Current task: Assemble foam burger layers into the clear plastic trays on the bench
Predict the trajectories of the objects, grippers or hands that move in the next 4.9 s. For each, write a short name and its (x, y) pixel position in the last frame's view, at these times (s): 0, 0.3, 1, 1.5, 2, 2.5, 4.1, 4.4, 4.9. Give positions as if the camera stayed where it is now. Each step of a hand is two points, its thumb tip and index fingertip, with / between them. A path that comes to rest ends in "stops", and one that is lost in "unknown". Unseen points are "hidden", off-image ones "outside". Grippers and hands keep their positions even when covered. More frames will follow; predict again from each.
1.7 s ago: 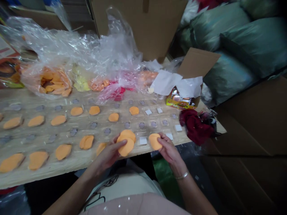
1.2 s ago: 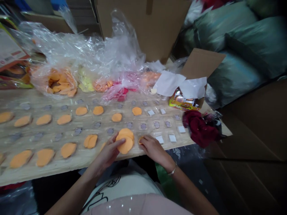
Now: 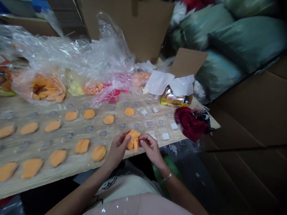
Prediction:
stack of orange foam discs: (133, 140) (133, 138) (130, 137) (136, 144) (126, 135) (128, 137) (121, 131) (124, 135) (132, 134)
orange foam disc: hidden (138, 144) (149, 137) (152, 137) stops
orange foam disc: hidden hidden hidden hidden (146, 116) (142, 112) (145, 111) stops
left hand: (133, 138)/(133, 133) (132, 137)/(131, 132) (127, 133)/(127, 131) (137, 147)/(141, 137) (125, 132)/(126, 129) (127, 139)/(126, 130) (117, 125)/(119, 126) (126, 131)/(124, 131) (131, 131)/(131, 128)
right hand: (139, 142)/(138, 141) (139, 141)/(139, 139) (149, 142)/(145, 142) (139, 143)/(137, 134) (148, 115)/(147, 111) (146, 111)/(143, 110) (157, 109)/(156, 107) (157, 106)/(156, 105) (133, 132)/(132, 128)

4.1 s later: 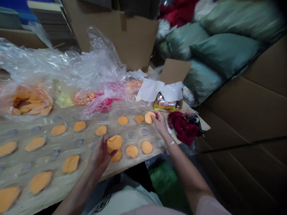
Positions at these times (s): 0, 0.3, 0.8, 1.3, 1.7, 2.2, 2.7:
stack of orange foam discs: (114, 143) (118, 148) (126, 146) (131, 154) (131, 150) (136, 151) (146, 151)
orange foam disc: hidden hidden hidden hidden (145, 155) (162, 144) (163, 143)
left hand: (111, 137)/(113, 137) (120, 143)/(118, 142) (125, 143)/(125, 139) (131, 150)/(131, 141) (128, 147)/(128, 144) (135, 147)/(135, 144) (145, 152)/(142, 141)
right hand: (151, 117)/(150, 115) (151, 114)/(149, 112) (127, 143)/(126, 140) (134, 153)/(133, 152) (152, 150)/(152, 150) (161, 140)/(160, 139) (152, 147)/(151, 145)

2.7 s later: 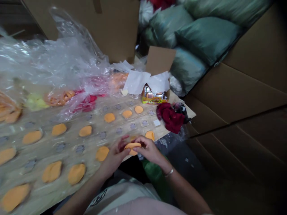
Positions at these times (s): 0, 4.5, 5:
right hand: (138, 142)/(139, 140) (116, 107)/(119, 109) (17, 117)/(20, 108)

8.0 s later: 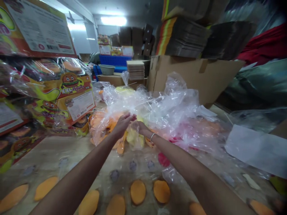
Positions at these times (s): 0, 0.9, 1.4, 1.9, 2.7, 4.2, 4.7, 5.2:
stack of yellow foam discs: hidden hidden hidden hidden (139, 139) outside outside outside
yellow foam disc: hidden hidden hidden hidden hidden hidden (175, 212) (162, 193)
clear plastic bag of yellow discs: (135, 131) (137, 130) (136, 129) (138, 126) stops
left hand: (132, 115)/(133, 119) (122, 134)/(126, 125) (123, 135)/(124, 125) (130, 138)/(135, 132) unknown

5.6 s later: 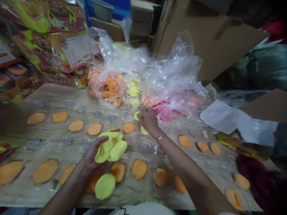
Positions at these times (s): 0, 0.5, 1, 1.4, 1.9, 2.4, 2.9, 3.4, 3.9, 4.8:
stack of yellow foam discs: (111, 147) (102, 151) (105, 158) (74, 153) (89, 145) (83, 162) (75, 164) (70, 169) (79, 168) (36, 192)
yellow foam disc: (138, 116) (128, 129) stops
yellow foam disc: hidden hidden (102, 134) (110, 135) (114, 134) stops
yellow foam disc: hidden hidden hidden hidden (109, 144) (137, 170) (136, 170) (139, 170) stops
yellow foam disc: (105, 186) (105, 186) (105, 186) (105, 186) (105, 186) (105, 186) (105, 186) (113, 184) (112, 178) (112, 178)
left hand: (110, 139)/(118, 129) (99, 144)/(108, 133) (107, 151)/(114, 135) (69, 145)/(84, 133) (87, 139)/(96, 133) (78, 155)/(88, 144) (72, 157)/(82, 146) (64, 162)/(77, 147) (72, 160)/(87, 147) (22, 189)/(47, 165)
right hand: (140, 117)/(141, 113) (132, 125)/(128, 122) (104, 134)/(107, 131) (115, 134)/(110, 131) (106, 145)/(111, 140) (141, 171)/(134, 170) (131, 172)/(129, 170) (114, 178)/(112, 174) (93, 179)/(95, 171) (80, 207)/(83, 204)

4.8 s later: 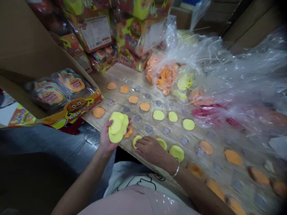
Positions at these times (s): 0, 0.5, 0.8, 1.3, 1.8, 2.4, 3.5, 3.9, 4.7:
stack of yellow foam discs: (118, 127) (129, 128) (109, 119) (122, 122) (133, 113) (127, 108) (102, 118) (95, 124) (91, 128)
yellow foam disc: hidden hidden (133, 125) (127, 132) stops
yellow foam disc: hidden hidden hidden hidden hidden hidden (128, 102) (110, 121) hidden
left hand: (115, 121)/(122, 115) (129, 119)/(135, 116) (110, 114)/(114, 108) (119, 112)/(127, 111) (135, 113)/(134, 107) (132, 106)/(129, 103) (108, 113)/(105, 112) (99, 119)/(95, 118) (95, 120)/(92, 117)
right hand: (136, 149)/(136, 149) (133, 131)/(133, 131) (133, 125)/(132, 123) (128, 117)/(129, 109) (141, 105)/(142, 105) (137, 102)/(137, 101) (127, 100)/(129, 98) (113, 120)/(108, 118) (102, 109)/(100, 111)

